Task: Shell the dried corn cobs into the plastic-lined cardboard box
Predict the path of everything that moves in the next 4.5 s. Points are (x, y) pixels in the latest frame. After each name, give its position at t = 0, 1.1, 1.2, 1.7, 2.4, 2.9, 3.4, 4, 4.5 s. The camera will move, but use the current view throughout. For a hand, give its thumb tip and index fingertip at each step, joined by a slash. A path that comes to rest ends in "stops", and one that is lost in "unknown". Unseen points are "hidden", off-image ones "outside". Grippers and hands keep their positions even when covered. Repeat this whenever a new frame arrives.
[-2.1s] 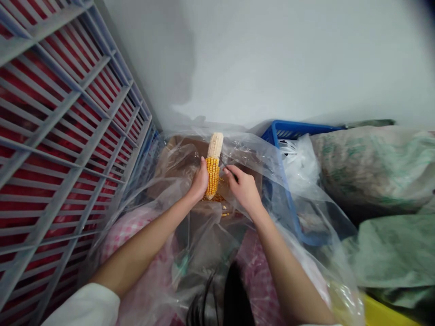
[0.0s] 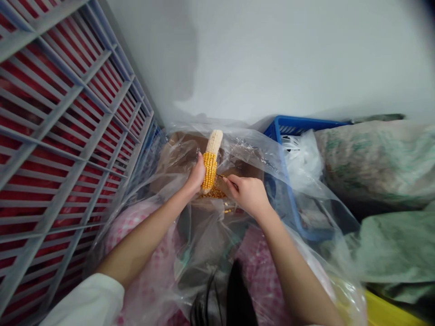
partly shelled corn cob: (211, 161) (211, 154) (211, 154) (215, 158) (212, 156) (220, 165) (214, 164) (218, 167) (218, 170)
thin metal pick tool: (222, 177) (216, 184) (216, 184) (216, 185) (221, 174) (218, 183) (228, 176) (222, 176) (218, 179)
left hand: (200, 153)/(213, 161) (198, 149)/(210, 159) (198, 148)/(210, 159) (203, 150)/(213, 164) (201, 149)/(208, 160) (210, 158)/(213, 169) (206, 154)/(213, 168) (211, 157)/(215, 169) (208, 162)/(219, 175)
right hand: (226, 181)/(230, 187) (220, 187)/(225, 193) (220, 187)/(226, 194) (220, 189)/(225, 194) (227, 178)/(230, 183) (223, 187)/(225, 192) (230, 181)/(234, 187) (226, 181)/(232, 188) (223, 183)/(227, 189)

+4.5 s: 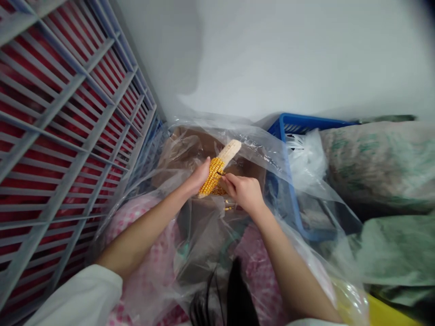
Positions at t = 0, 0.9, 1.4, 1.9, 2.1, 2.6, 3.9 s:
thin metal pick tool: (220, 175) (223, 168) (227, 167) (226, 167) (228, 164) (226, 163) (221, 176)
left hand: (210, 158)/(221, 171) (210, 156)/(222, 170) (210, 151)/(213, 162) (210, 154)/(222, 169) (209, 150)/(213, 164) (212, 157)/(223, 170) (208, 149)/(214, 162)
right hand: (225, 179)/(228, 185) (227, 174)/(229, 179) (231, 171)/(233, 176) (229, 170)/(230, 175) (233, 168)/(234, 174) (228, 168)/(229, 173) (224, 179)/(230, 186)

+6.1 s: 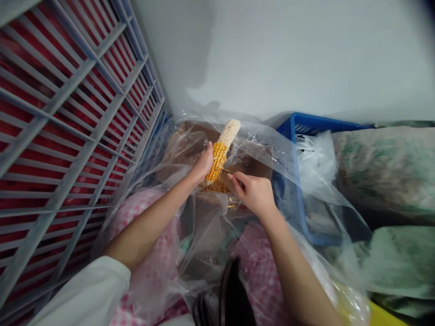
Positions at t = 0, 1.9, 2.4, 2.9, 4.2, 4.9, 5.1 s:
partly shelled corn cob: (222, 150) hidden (215, 145) (216, 149) (222, 148) (224, 153) (227, 152)
thin metal pick tool: (226, 172) (221, 179) (225, 175) (220, 176) (226, 171) (231, 167) (228, 169)
right hand: (231, 178)/(237, 186) (222, 184)/(226, 190) (230, 180)/(235, 188) (221, 182)/(224, 188) (230, 175)/(234, 181) (235, 173)/(238, 178) (231, 174)/(236, 180)

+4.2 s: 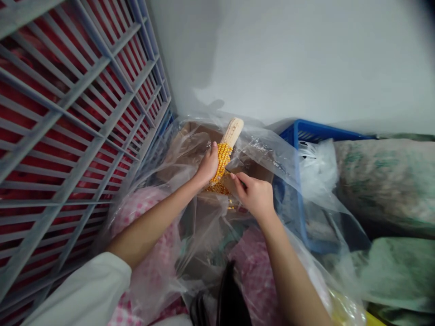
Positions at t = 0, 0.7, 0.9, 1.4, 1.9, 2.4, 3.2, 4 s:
partly shelled corn cob: (226, 150) (227, 155) (231, 155) (235, 160) (236, 165) (236, 165) (233, 166) (235, 169)
left hand: (215, 142)/(223, 152) (217, 144)/(226, 159) (224, 147)/(225, 159) (228, 149)/(227, 161) (232, 156)/(225, 166) (233, 158)/(224, 166) (228, 153)/(231, 168) (227, 159)/(238, 172)

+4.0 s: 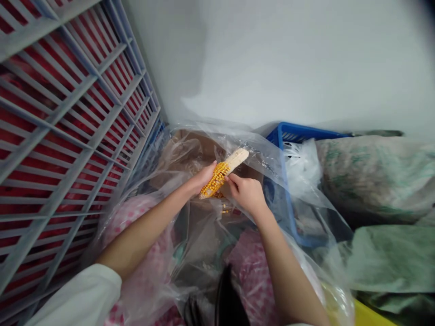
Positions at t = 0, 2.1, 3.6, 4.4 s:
right hand: (227, 179)/(229, 183) (232, 178)/(239, 187) stops

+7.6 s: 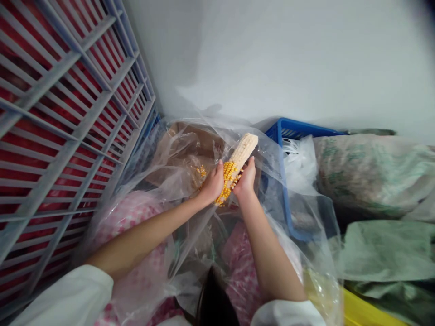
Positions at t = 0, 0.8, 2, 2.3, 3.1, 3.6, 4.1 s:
partly shelled corn cob: (235, 167) (234, 165) (223, 153) (207, 141) (213, 144) (213, 145) (211, 157)
left hand: (220, 160)/(229, 172) (220, 158)/(231, 168) (208, 152)/(219, 158) (193, 133)/(212, 142) (201, 135)/(217, 146) (201, 136)/(216, 146) (205, 147)/(220, 153)
right hand: (254, 155)/(231, 156) (260, 156)/(237, 160) (234, 155)/(220, 167) (229, 164)/(224, 166) (224, 177)/(223, 178) (220, 179)/(220, 183) (219, 176)/(217, 180)

